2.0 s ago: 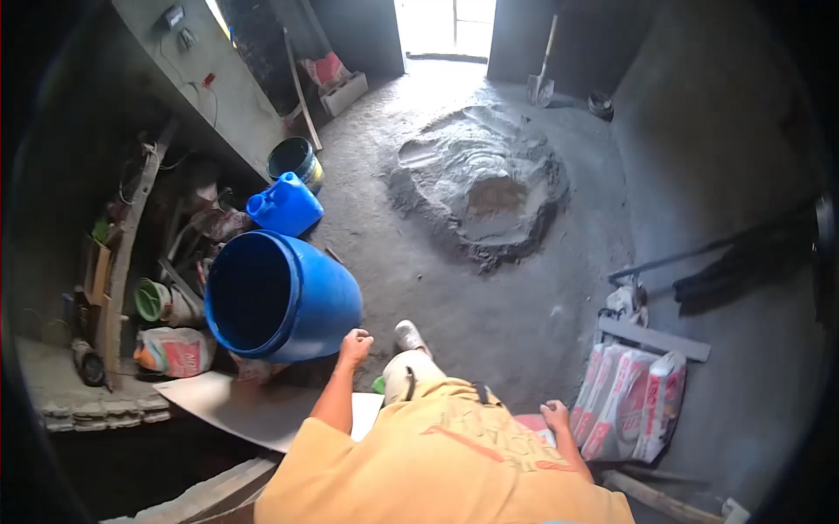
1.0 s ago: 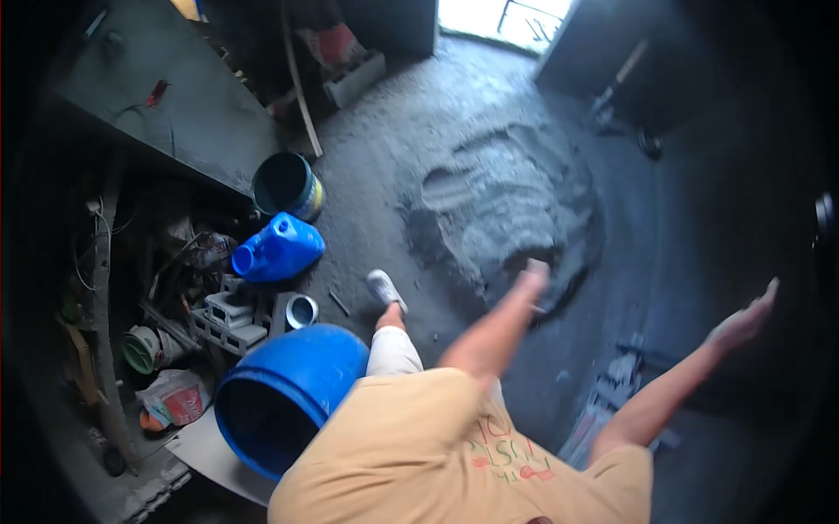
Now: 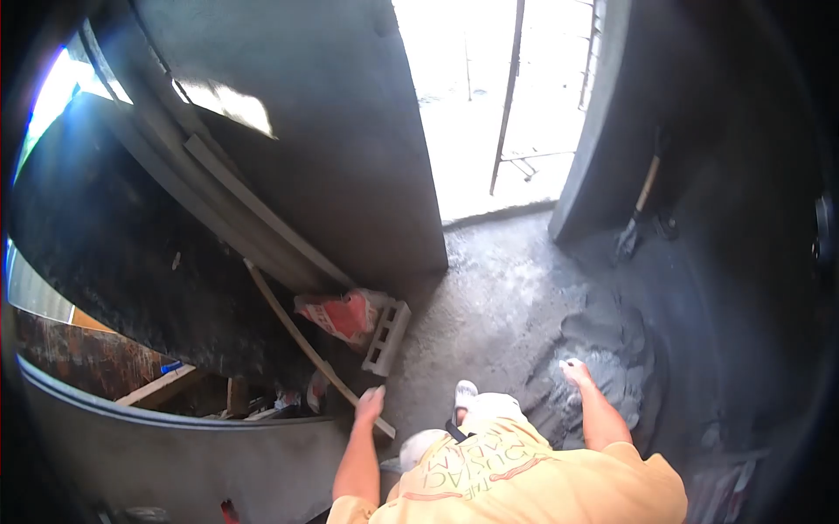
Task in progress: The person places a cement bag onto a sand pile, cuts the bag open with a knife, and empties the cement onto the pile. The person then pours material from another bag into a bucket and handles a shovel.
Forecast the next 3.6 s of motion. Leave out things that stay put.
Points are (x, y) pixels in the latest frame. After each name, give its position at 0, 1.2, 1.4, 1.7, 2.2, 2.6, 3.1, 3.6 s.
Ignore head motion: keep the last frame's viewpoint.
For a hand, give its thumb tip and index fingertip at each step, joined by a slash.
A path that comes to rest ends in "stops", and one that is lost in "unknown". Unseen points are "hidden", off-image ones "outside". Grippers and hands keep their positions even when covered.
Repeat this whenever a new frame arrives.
wooden-shafted shovel with black D-grip: (644, 194) (644, 194) (644, 194) (644, 194) (646, 198) (648, 222) (602, 309) (470, 438)
left hand: (381, 393)/(379, 396) (584, 163)/(588, 184) (623, 155)/(625, 172) (561, 147)/(560, 152) (516, 142)/(508, 146) (530, 150)/(527, 150) (584, 177)/(580, 177) (651, 293)/(648, 302)
right hand: (561, 362)/(566, 362) (631, 146)/(641, 147) (624, 173)/(633, 178) (656, 136)/(665, 145) (666, 124)/(670, 127) (676, 151)/(680, 161) (676, 174)/(682, 196) (557, 406)/(547, 427)

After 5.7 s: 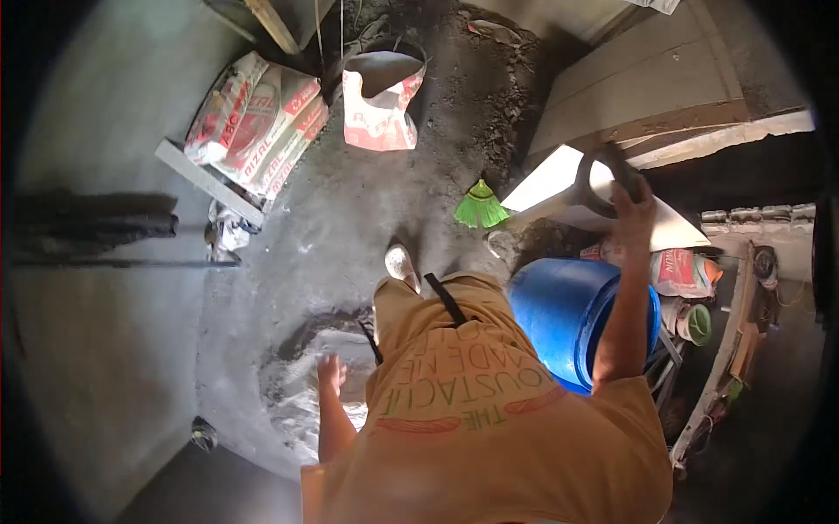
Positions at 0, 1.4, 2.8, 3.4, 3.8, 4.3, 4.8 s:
wooden-shafted shovel with black D-grip: (557, 210) outside (408, 27) (424, 39) (421, 38) (431, 39) (434, 23)
left hand: (337, 352)/(339, 356) outside (390, 60)/(397, 62) (410, 68)/(413, 69) (406, 65)/(408, 65) (414, 73)/(415, 75) (411, 50)/(414, 51)

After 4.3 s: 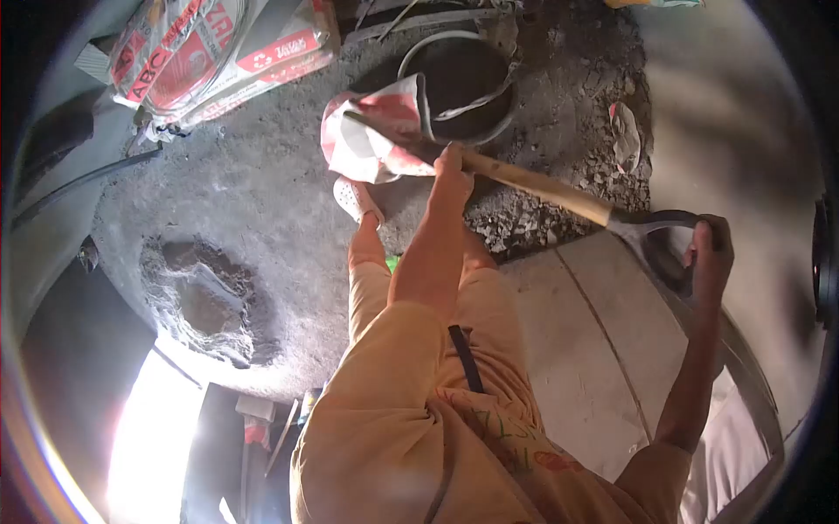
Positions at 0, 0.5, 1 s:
wooden-shafted shovel with black D-grip: (514, 177) (550, 179) (574, 196)
left hand: (458, 147)/(460, 145) (479, 142)/(481, 144) (505, 149)/(498, 160)
right hand: (699, 224)/(695, 225) (729, 212)/(719, 214) (745, 236)/(736, 239)

